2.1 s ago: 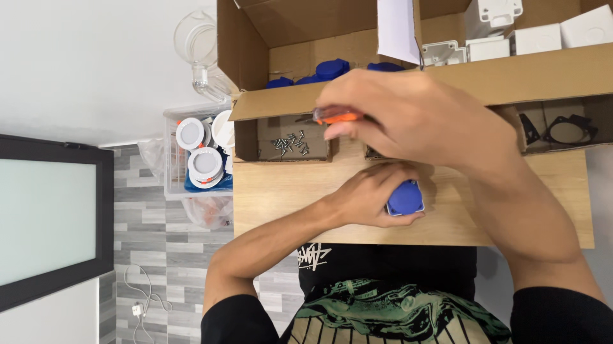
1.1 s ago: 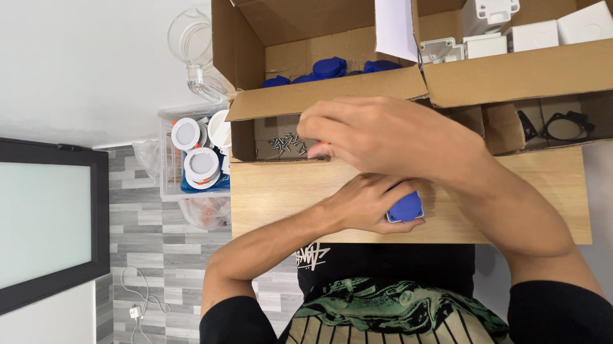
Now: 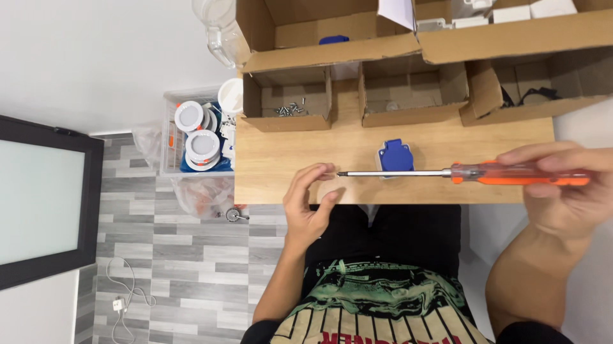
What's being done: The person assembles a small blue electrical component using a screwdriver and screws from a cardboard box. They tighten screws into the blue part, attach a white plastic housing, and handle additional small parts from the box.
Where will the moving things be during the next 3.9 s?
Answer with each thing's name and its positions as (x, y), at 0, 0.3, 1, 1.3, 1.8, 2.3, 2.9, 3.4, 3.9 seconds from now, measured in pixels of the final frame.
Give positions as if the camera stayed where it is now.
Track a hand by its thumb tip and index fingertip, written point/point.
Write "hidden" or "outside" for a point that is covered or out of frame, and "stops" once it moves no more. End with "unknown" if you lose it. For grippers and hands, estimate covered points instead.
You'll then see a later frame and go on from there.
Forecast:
orange-handled screwdriver: (479, 174) (465, 197) (453, 224) (435, 227) (487, 243) (551, 171) (474, 151) (476, 148) (463, 151)
small silver screw: hidden (348, 194) (343, 219) (335, 219) (391, 256) (435, 175) (422, 167) stops
left hand: (337, 194)/(328, 172) (361, 202)/(357, 191) (353, 228)/(347, 223) (343, 228)/(339, 223) (396, 284)/(400, 261) (412, 187)/(421, 157) (413, 180)/(420, 160) stops
right hand: (541, 195)/(550, 169) (521, 214)/(526, 197) (501, 236)/(501, 231) (483, 244)/(485, 245) (540, 253)/(553, 230) outside (495, 158)/(515, 109) (464, 160)/(493, 105) (441, 166)/(475, 115)

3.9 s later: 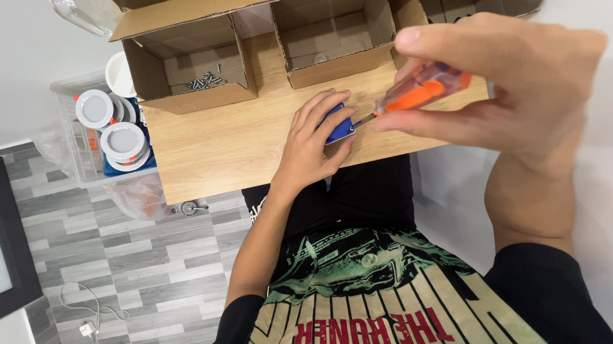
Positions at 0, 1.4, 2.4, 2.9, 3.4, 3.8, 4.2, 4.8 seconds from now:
right hand: (376, 123)/(404, 54) (413, 112)/(405, 47) (412, 111)/(382, 63) (355, 99)/(394, 64) (379, 127)/(395, 56) (338, 104)/(393, 50) (405, 119)/(395, 67) (353, 150)/(393, 58)

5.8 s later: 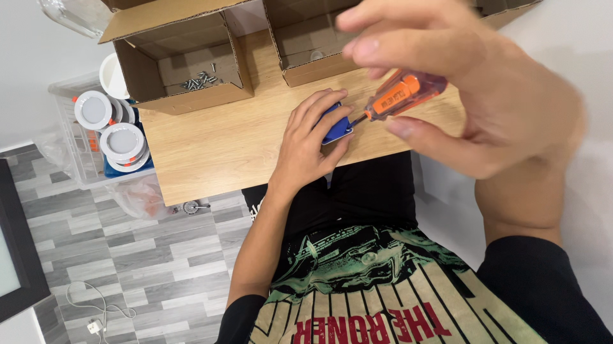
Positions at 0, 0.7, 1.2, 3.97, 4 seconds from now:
orange-handled screwdriver: (386, 102) (377, 111) (382, 104) (340, 88) (320, 81)
blue socket with white housing: (335, 123) (332, 122) (335, 123) (320, 117) (320, 117)
left hand: (351, 137)/(352, 115) (347, 139)/(352, 115) (351, 136)/(352, 115) (329, 115)/(342, 105) (329, 116)/(340, 109)
right hand: (396, 110)/(365, 71) (327, 137)/(359, 80) (385, 126)/(373, 83) (371, 112)/(338, 81) (350, 105)/(328, 80)

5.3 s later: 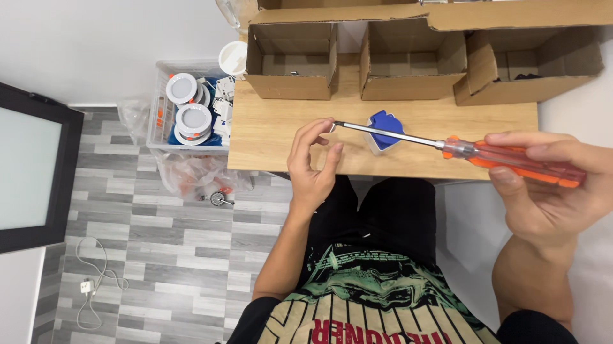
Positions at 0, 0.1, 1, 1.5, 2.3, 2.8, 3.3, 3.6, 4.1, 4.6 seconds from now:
orange-handled screwdriver: (466, 151) (470, 160) (474, 204) (444, 220) (452, 193) (460, 191) (436, 184) (384, 186) (342, 170) (363, 106)
small silver screw: hidden hidden (403, 135) (403, 135) (403, 135) (403, 135) (403, 135) (403, 135) (406, 132) (403, 148)
small silver screw: (332, 128) (337, 135) (351, 177) (349, 208) (339, 196) (347, 190) (360, 193) (367, 189) (384, 178) (410, 124)
left hand: (340, 147)/(332, 129) (342, 150)/(335, 133) (349, 184)/(350, 180) (353, 212)/(353, 210) (342, 206)/(338, 202) (349, 199)/(345, 194) (370, 207)/(369, 195) (380, 209)/(376, 176) (349, 193)/(336, 150) (368, 124)/(346, 71)
right hand: (500, 170)/(543, 156) (504, 181)/(547, 168) (506, 229)/(528, 225) (480, 238)/(479, 237) (486, 210)/(498, 206) (497, 202)/(502, 209) (466, 197)/(456, 176) (371, 200)/(375, 168) (388, 161)/(385, 115) (383, 163)/(391, 117)

